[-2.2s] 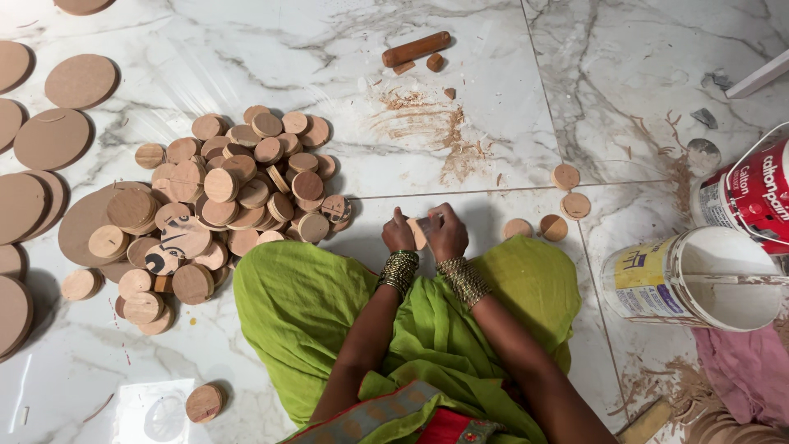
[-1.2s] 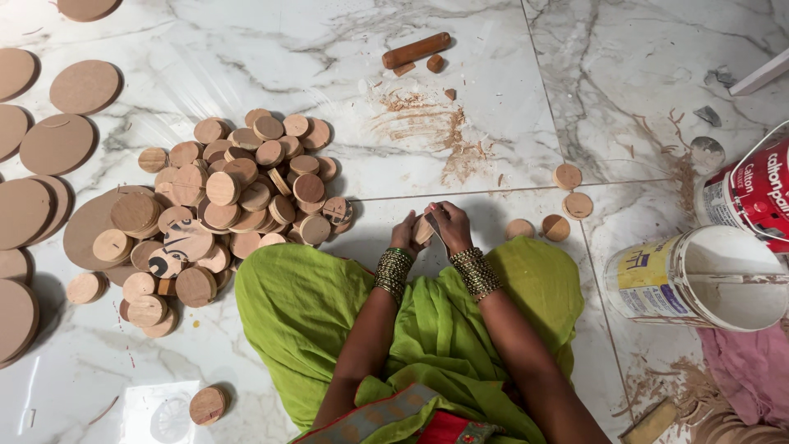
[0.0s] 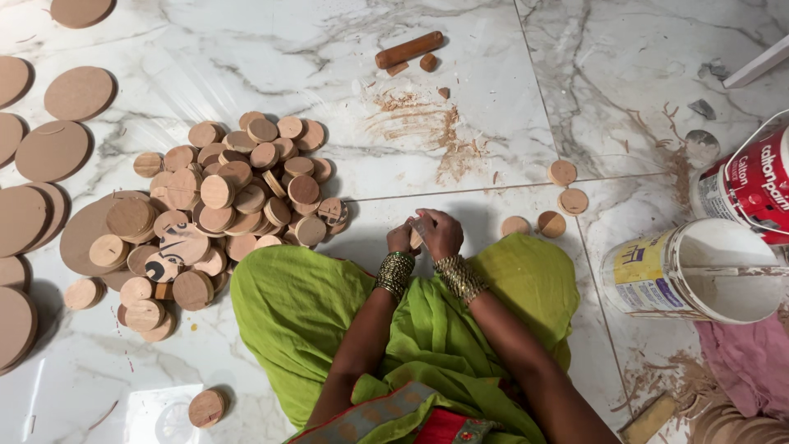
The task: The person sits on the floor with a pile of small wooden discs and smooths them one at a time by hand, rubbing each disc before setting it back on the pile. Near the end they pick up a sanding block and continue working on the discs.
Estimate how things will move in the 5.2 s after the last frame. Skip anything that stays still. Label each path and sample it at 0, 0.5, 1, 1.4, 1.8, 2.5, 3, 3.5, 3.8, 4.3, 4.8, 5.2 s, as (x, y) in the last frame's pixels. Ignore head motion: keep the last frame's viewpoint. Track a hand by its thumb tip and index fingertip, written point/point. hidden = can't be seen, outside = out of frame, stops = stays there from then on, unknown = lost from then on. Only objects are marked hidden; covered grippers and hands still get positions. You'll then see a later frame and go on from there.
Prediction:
left hand: (414, 209)/(421, 217) (416, 206)/(425, 213) (392, 201)/(420, 205) (408, 204)/(423, 213) (415, 208)/(424, 215) (414, 205)/(422, 215) (415, 206)/(424, 217) (419, 211)/(428, 212) (419, 205)/(428, 209) (405, 211)/(413, 215) (416, 204)/(419, 218) (414, 211)/(419, 215)
right hand: (425, 204)/(422, 202) (421, 203)/(418, 202) (431, 201)/(426, 202) (428, 202)/(421, 202) (422, 197)/(416, 201) (418, 201)/(408, 204) (421, 198)/(412, 201) (424, 199)/(413, 203) (431, 192)/(416, 197) (408, 212)/(405, 206) (398, 222)/(404, 207) (423, 201)/(414, 206)

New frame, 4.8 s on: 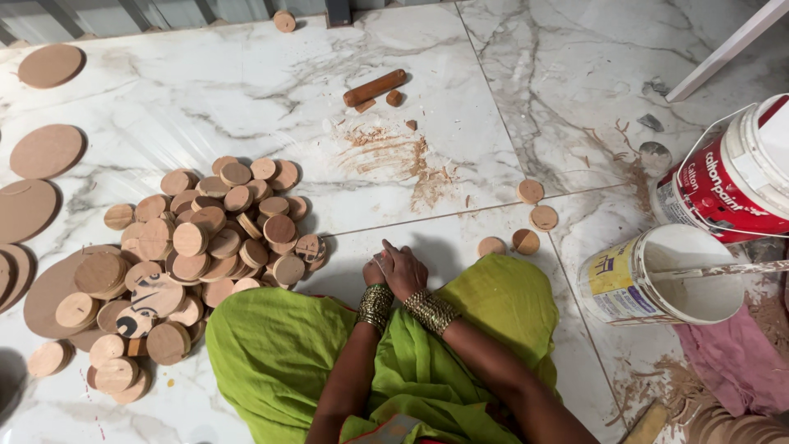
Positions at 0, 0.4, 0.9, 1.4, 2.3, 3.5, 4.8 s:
light wooden disc: (395, 262) (400, 262) (412, 264) (272, 233) (281, 264) stops
two-tone wooden disc: (525, 242) (525, 242) (525, 242) (525, 242) (525, 242) (483, 199) (385, 256)
left hand: (394, 233)/(398, 246) (393, 240)/(398, 244) (417, 236)/(424, 241) (264, 238)/(276, 216) (341, 230)/(332, 226) (396, 237)/(396, 234) (365, 226)/(385, 242)
right hand: (377, 253)/(382, 237) (400, 230)/(392, 235) (412, 224)/(403, 231) (413, 222)/(412, 221) (531, 198)/(541, 189) (466, 213)/(485, 182) (389, 233)/(384, 244)

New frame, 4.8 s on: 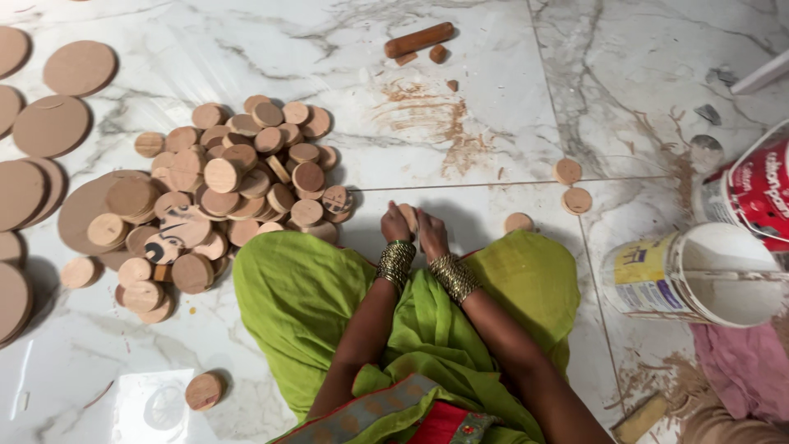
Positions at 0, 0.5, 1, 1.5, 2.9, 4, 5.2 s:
two-tone wooden disc: (408, 218) (400, 215) (185, 280) (220, 358) (205, 363) hidden (208, 367)
light wooden disc: (576, 200) (576, 200) (576, 200) (576, 200) (576, 200) hidden (508, 165)
small dark sandpaper piece: hidden hidden (456, 196) (453, 208) (435, 210) hidden hidden
left hand: (391, 186)/(409, 205) (395, 184)/(398, 186) (188, 294)/(171, 272) (216, 342)/(183, 368) (212, 338)/(191, 344) (213, 323)/(193, 329) (192, 206)/(204, 185)
right hand: (415, 197)/(407, 207) (427, 189)/(422, 187) (455, 178)/(443, 180) (447, 185)/(438, 187) (434, 188)/(427, 190) (541, 148)/(564, 138) (495, 160)/(508, 152)

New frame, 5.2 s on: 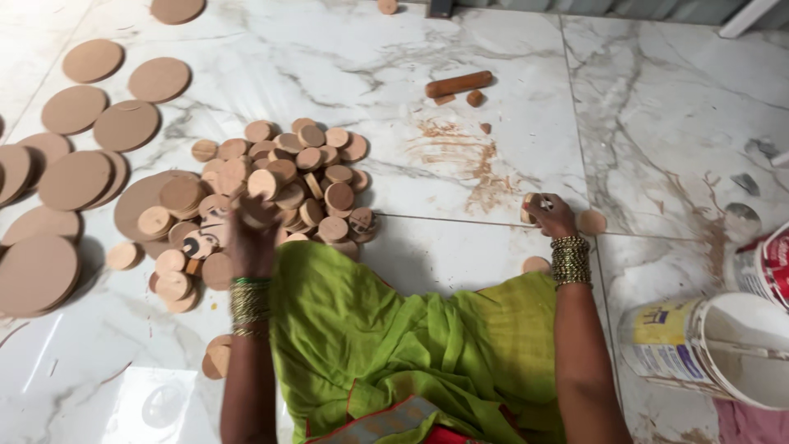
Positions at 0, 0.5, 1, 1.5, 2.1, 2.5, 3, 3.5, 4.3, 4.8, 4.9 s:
light wooden disc: (533, 208) (491, 217) (490, 221) (498, 200) (461, 218) (437, 229) (439, 236) (426, 224) (423, 223) (433, 230) (433, 229)
brown wooden disc: hidden (313, 184) (309, 186) (228, 345) (201, 354) stops
small dark sandpaper piece: hidden hidden hidden hidden (479, 223) (483, 227) (461, 237) hidden hidden (458, 224) (453, 225)
left hand: (232, 209)/(246, 192) (293, 173)/(310, 166) (298, 179)/(303, 165) (220, 335)/(200, 327) (452, 205)/(459, 209) (429, 217)/(441, 211) (417, 215)/(435, 220) (417, 208)/(429, 213) (414, 205)/(429, 206) (422, 208)/(430, 220) (423, 210)/(428, 217)
right hand: (520, 202)/(535, 197) (489, 207)/(490, 206) (492, 211)/(493, 211) (507, 202)/(505, 196) (465, 224)/(474, 204) (479, 216)/(477, 210) (464, 230)/(466, 219) (445, 252)/(436, 224) (423, 262)/(417, 234) (457, 233)/(461, 210) (449, 238)/(453, 215)

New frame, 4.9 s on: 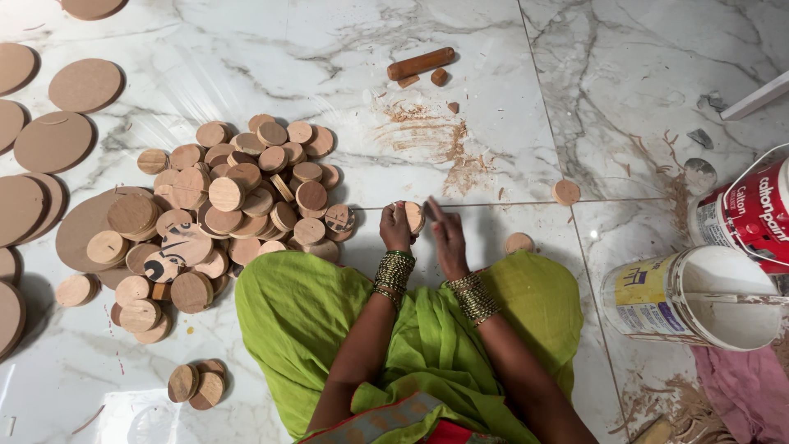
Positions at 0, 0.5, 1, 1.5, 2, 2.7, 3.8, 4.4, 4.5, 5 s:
small dark sandpaper piece: (432, 211) (425, 218) (418, 219) (422, 209) (416, 225) (420, 219) (430, 214) (417, 225) (422, 213) (416, 226)
right hand: (430, 225)/(431, 200) (427, 222)/(424, 202) (420, 224)/(419, 202) (420, 224)/(417, 204) (418, 228)/(420, 205) (419, 227)/(418, 206) (432, 214)/(425, 202) (413, 232)/(413, 212) (418, 225)/(418, 207) (418, 229)/(418, 208)

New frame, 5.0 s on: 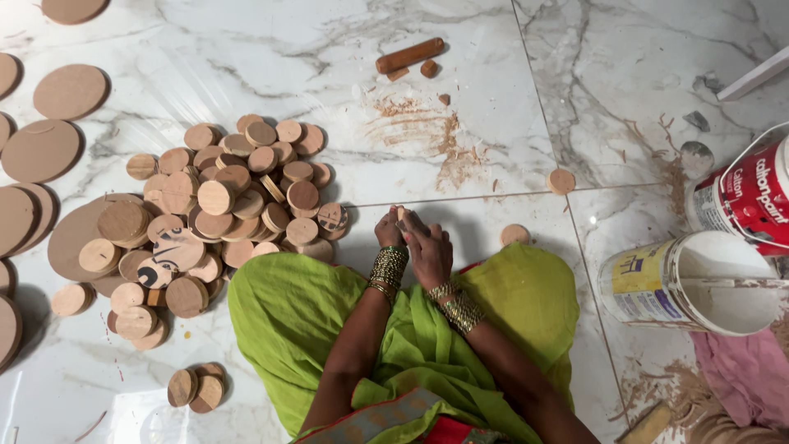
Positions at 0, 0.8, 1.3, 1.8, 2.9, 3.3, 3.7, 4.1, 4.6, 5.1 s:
light wooden disc: (402, 216) (412, 223) (414, 221) (407, 228) (406, 227) (411, 227) (413, 228) (415, 231) (415, 224) (406, 227)
small dark sandpaper piece: (411, 221) (418, 207) (423, 209) (419, 222) (419, 220) (418, 210) (418, 209) (432, 212) (433, 213) (418, 219)
left hand: (394, 196)/(406, 203) (401, 194)/(412, 203) (406, 195)/(417, 201) (385, 205)/(405, 215) (387, 200)/(411, 205) (394, 200)/(413, 204) (397, 197)/(417, 200) (381, 208)/(416, 208) (405, 204)/(409, 195) (394, 202)/(409, 211)
right hand: (413, 224)/(412, 203) (418, 206)/(413, 195) (425, 211)/(418, 197) (419, 216)/(421, 203) (414, 208)/(417, 202) (411, 203)/(409, 200) (412, 199)/(408, 198) (429, 204)/(431, 196) (429, 204)/(430, 196) (416, 215)/(417, 205)

